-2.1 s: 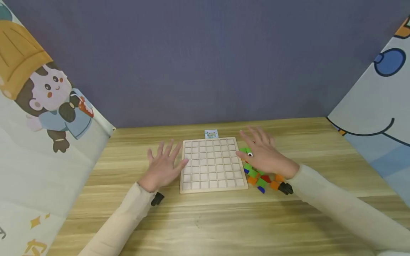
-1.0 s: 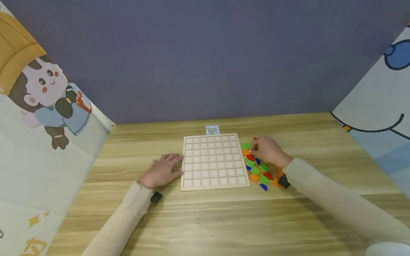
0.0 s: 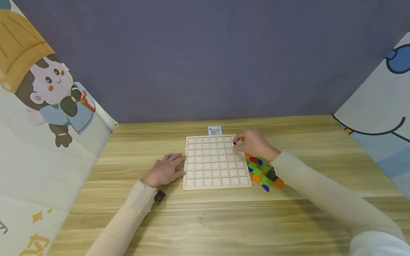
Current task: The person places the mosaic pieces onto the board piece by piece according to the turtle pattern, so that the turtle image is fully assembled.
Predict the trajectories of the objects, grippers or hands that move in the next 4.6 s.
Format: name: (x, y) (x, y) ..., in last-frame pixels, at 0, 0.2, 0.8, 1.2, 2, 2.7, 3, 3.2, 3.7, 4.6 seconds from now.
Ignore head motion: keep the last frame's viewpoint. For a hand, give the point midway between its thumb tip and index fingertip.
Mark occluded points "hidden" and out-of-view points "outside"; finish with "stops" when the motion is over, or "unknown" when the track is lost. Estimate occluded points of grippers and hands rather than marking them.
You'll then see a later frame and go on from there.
white eye tile: (235, 144) (225, 142) (198, 144) (190, 146) stops
green square tile: (252, 147) (252, 147) (252, 147) (252, 147) (252, 147) (252, 147) (252, 150) (252, 150) (252, 148) (218, 149)
right hand: (235, 146) (225, 145) (198, 146) (191, 147) (211, 140) (252, 149) (256, 153) (257, 153) (257, 151) (221, 151)

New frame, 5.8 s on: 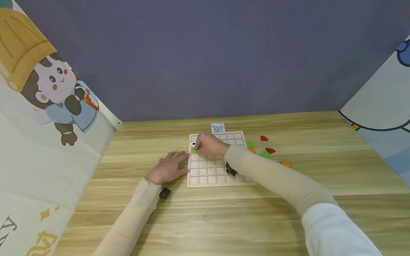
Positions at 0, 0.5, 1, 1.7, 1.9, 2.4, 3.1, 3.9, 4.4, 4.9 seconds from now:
green square tile: (250, 144) (250, 144) (250, 144) (250, 144) (250, 149) (252, 147) (235, 147) (210, 149) (201, 152) (200, 152)
right hand: (198, 152) (197, 151) (220, 144) (249, 146) (253, 148) (256, 148) (238, 149) (212, 152) (204, 154) (204, 154)

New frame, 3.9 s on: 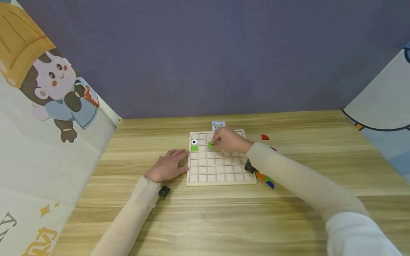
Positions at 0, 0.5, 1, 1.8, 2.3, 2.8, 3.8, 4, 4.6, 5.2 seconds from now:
green square tile: (211, 145) (202, 148) stops
red quarter-circle tile: (265, 137) (265, 137) (265, 137) (265, 137) (265, 137) (265, 137) (264, 136) (264, 136) (254, 132) (221, 134)
right hand: (213, 148) (205, 150) (205, 150) (215, 141) (232, 137) (254, 138) (266, 140) (266, 140) (255, 135) (222, 138)

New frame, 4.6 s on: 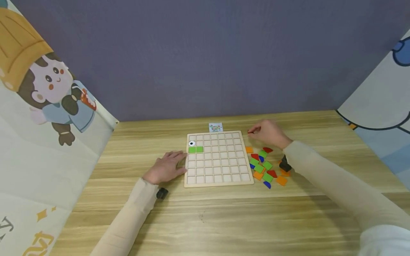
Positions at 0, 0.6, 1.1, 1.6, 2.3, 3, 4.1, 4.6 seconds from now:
red quarter-circle tile: (250, 132) (218, 135) (202, 137) (199, 141) stops
right hand: (251, 136) (219, 139) (202, 140) (200, 143) (210, 136) (238, 134) (266, 153) (264, 152)

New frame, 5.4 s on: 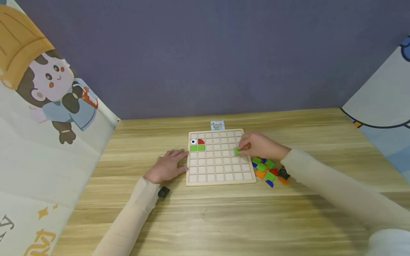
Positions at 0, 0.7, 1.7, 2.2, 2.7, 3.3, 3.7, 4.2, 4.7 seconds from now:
green square tile: (237, 151) (208, 153) (199, 156) (202, 154) stops
red quarter-circle tile: (271, 149) (271, 149) (271, 149) hidden hidden (273, 149) (272, 148) (258, 150) (220, 156)
right hand: (240, 154) (212, 155) (202, 159) (215, 154) (252, 149) (274, 152) (273, 151) (259, 153) (223, 162)

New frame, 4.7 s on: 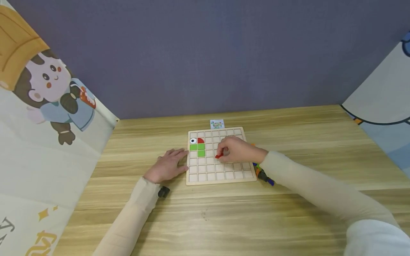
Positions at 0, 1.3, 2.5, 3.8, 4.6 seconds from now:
red quarter-circle tile: (219, 155) (202, 158) stops
right hand: (221, 160) (202, 159) (205, 161) (257, 147) (263, 151)

